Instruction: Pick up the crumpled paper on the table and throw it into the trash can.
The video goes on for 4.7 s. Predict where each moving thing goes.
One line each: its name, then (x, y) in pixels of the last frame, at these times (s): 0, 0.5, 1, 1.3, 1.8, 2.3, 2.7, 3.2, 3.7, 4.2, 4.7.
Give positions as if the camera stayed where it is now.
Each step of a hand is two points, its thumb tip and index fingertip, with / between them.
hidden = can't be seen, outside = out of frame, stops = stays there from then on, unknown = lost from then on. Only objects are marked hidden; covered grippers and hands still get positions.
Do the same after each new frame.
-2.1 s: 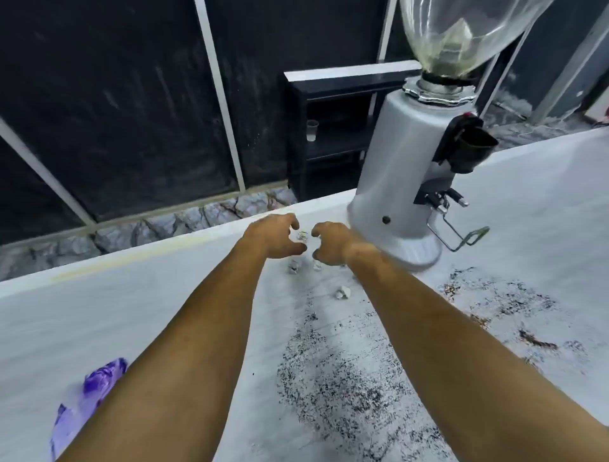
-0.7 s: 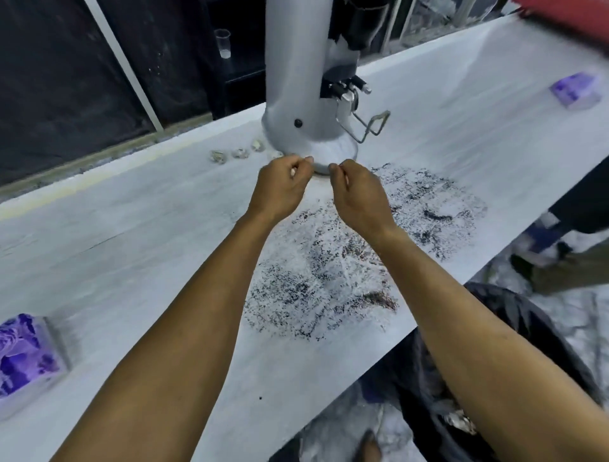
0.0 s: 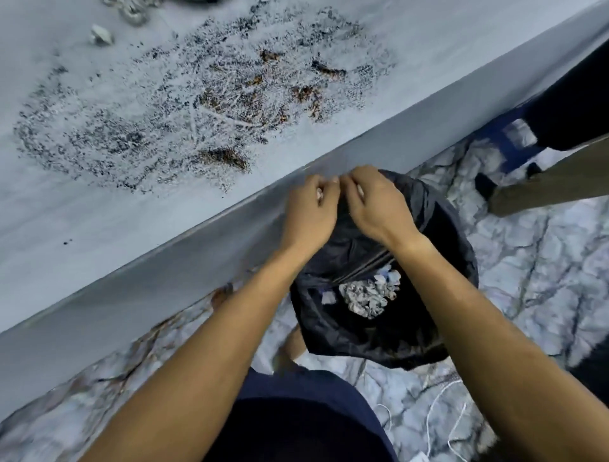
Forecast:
crumpled paper ball: (320, 194) (343, 246) (335, 250) (335, 250) (335, 250) (335, 250) (335, 250) hidden hidden hidden hidden
crumpled paper ball: (360, 191) (354, 231) stops
crumpled paper ball: (101, 35) (101, 35) (101, 35) (101, 35) (105, 33) (141, 14) (302, 141) (350, 253) hidden hidden hidden
crumpled paper ball: (134, 11) (134, 11) (134, 11) (134, 11) outside outside (347, 136) (362, 245) hidden hidden hidden
left hand: (333, 177)/(332, 196) (347, 226)/(338, 221) (186, 74)/(183, 64) (35, 15)/(33, 5) (104, 29)/(103, 17) (141, 6)/outside (309, 142)/(316, 128) (346, 247)/(345, 231) (269, 136)/(272, 115) outside outside
right hand: (347, 179)/(349, 191) (360, 209)/(356, 199) (243, 66)/(236, 44) outside (129, 16)/outside outside (340, 137)/(335, 123) (376, 235)/(369, 219) (309, 128)/(300, 108) (162, 8)/outside outside

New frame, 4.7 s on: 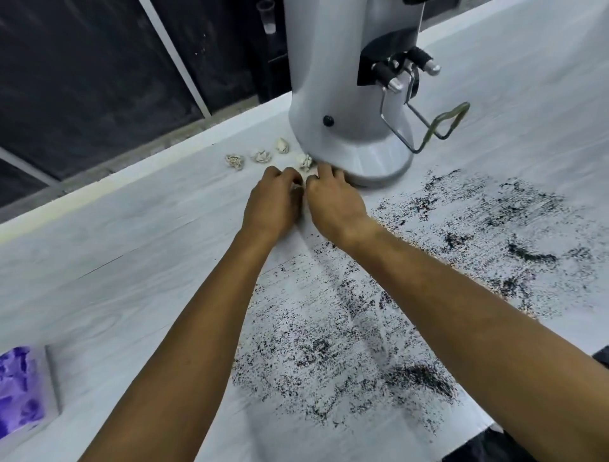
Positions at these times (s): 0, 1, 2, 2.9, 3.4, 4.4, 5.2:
crumpled paper ball: (296, 186) (585, 402) hidden hidden hidden hidden hidden
crumpled paper ball: (312, 174) outside hidden hidden hidden hidden hidden
crumpled paper ball: (234, 161) (234, 161) (234, 161) hidden hidden (593, 405) hidden
crumpled paper ball: (261, 156) (261, 156) (261, 156) (261, 156) (346, 210) outside hidden
left hand: (296, 189)/(299, 181) outside (601, 448)/(594, 428) (235, 172)/(217, 148) (231, 162)/(225, 171) outside outside
right hand: (323, 191)/(315, 176) outside outside/(583, 396) (256, 182)/(256, 153) (256, 167)/(252, 157) outside outside

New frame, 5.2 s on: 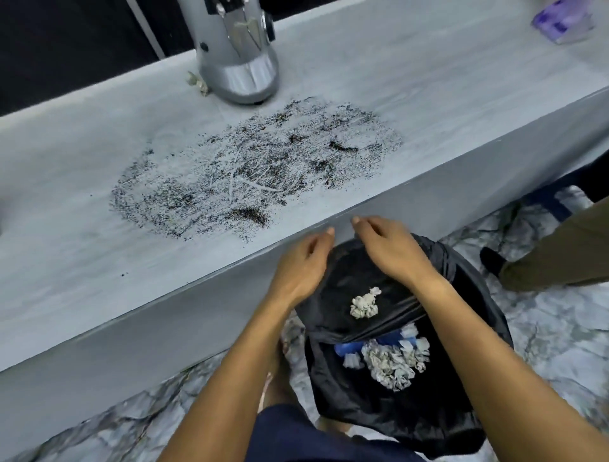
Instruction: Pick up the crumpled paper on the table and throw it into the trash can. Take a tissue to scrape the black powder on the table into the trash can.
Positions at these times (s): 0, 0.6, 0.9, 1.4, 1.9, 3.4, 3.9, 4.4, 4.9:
left hand: (334, 226)/(336, 245) (161, 109)/(163, 102) (179, 89)/(173, 70) (189, 93)/(188, 80) (169, 62)/(169, 79) (349, 264)/(346, 270) (309, 243)/(311, 246) (85, 227)/(97, 222) outside
right hand: (355, 216)/(357, 240) (223, 121)/(222, 106) (205, 104)/(194, 80) (192, 92)/(193, 79) (188, 64)/(198, 78) (389, 256)/(380, 261) (342, 230)/(337, 236) (159, 198)/(169, 189) outside

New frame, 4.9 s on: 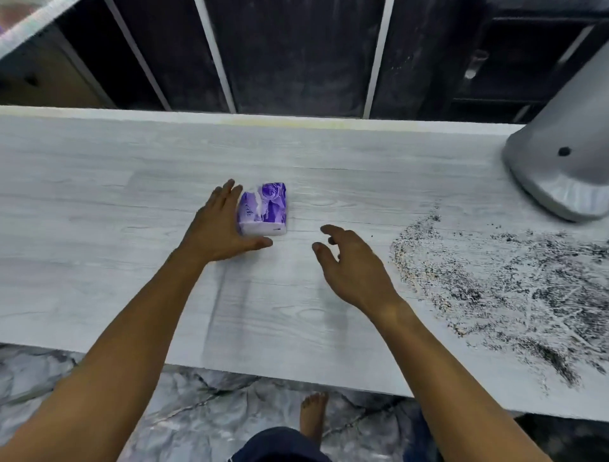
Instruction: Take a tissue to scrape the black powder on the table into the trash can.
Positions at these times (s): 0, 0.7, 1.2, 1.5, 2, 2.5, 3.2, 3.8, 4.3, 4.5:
purple tissue pack: (263, 209) (278, 196) (271, 220) (269, 208) (255, 213) stops
white tissue: hidden hidden (296, 182) (310, 248) (319, 253) (312, 266) (312, 273) (285, 252) (280, 298) (346, 304)
black powder: (519, 291) (519, 291) (519, 291) (519, 291) (519, 291) (519, 291) (519, 291) (519, 291) (519, 291) (538, 272)
left hand: (269, 242)/(239, 188) (275, 234)/(267, 187) (281, 234)/(268, 186) (274, 236)/(258, 182) (305, 247)/(319, 224) (293, 263)/(299, 255) (290, 274)/(296, 266) (260, 260)/(268, 250) (268, 326)/(268, 311) (343, 333)/(339, 324)
right hand: (318, 242)/(323, 223) (265, 205)/(262, 204) (342, 165)/(332, 165) (352, 244)/(345, 245) (334, 240)/(339, 216) (339, 267)/(326, 258) (334, 271)/(331, 275) (319, 240)/(297, 238) (302, 278)/(291, 278) (361, 285)/(354, 285)

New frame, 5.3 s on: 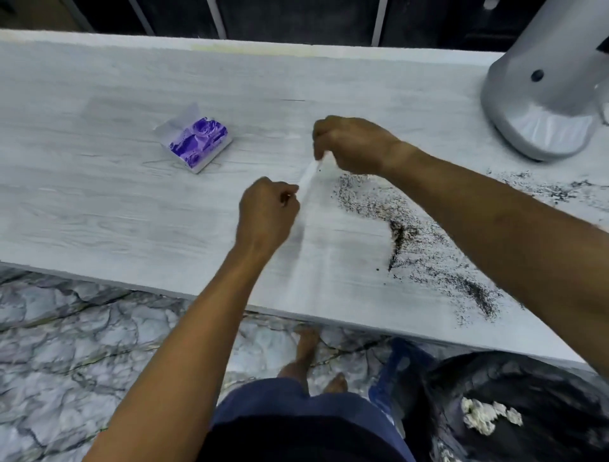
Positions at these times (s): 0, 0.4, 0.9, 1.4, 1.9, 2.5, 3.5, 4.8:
white tissue: (308, 175) (268, 163) (338, 192) (458, 256) (538, 269) (422, 150) (353, 133) (482, 204)
black powder: (433, 250) (433, 250) (443, 246) (519, 267) (583, 275) (552, 259) stops
left hand: (292, 197)/(295, 186) (251, 179)/(256, 169) (330, 218)/(337, 198) (448, 294)/(452, 278) (519, 288)/(527, 282) (397, 161)/(408, 151) (337, 149)/(344, 141) (463, 216)/(470, 207)
right hand: (341, 146)/(321, 156) (288, 142)/(278, 149) (348, 174)/(344, 177) (468, 238)/(454, 237) (573, 247)/(544, 245) (468, 128)/(436, 137) (368, 122)/(368, 125) (523, 178)/(495, 189)

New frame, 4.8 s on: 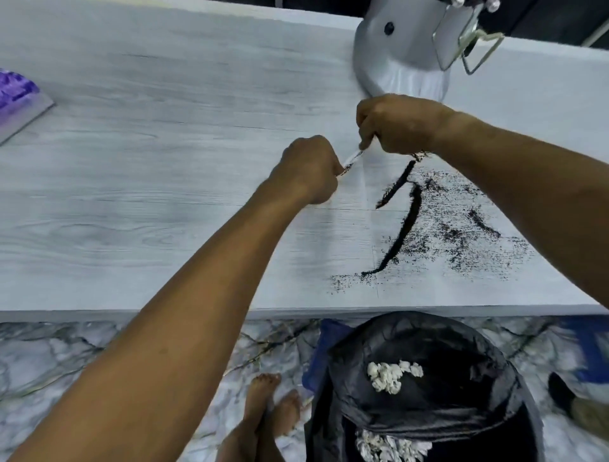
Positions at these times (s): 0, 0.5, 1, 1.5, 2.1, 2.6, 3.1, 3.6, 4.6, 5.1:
white tissue: (351, 161) (107, 193) (264, 249) (419, 239) (233, 157) (64, 172) (214, 123) (288, 95) (375, 154) (297, 79)
black powder: (428, 219) (428, 219) (428, 219) (450, 233) (432, 226) stops
left hand: (331, 174)/(339, 165) (81, 216)/(95, 206) (251, 290)/(252, 265) (410, 292)/(416, 271) (205, 170)/(220, 158) (40, 195)/(49, 179) (208, 148)/(209, 134) (279, 116)/(277, 107) (349, 171)/(364, 157) (266, 80)/(282, 78)
right hand: (385, 132)/(364, 146) (152, 147)/(133, 163) (276, 214)/(273, 220) (428, 213)/(414, 218) (267, 119)/(247, 137) (87, 126)/(75, 145) (223, 98)/(217, 107) (305, 79)/(297, 83) (394, 137)/(389, 142) (342, 58)/(318, 72)

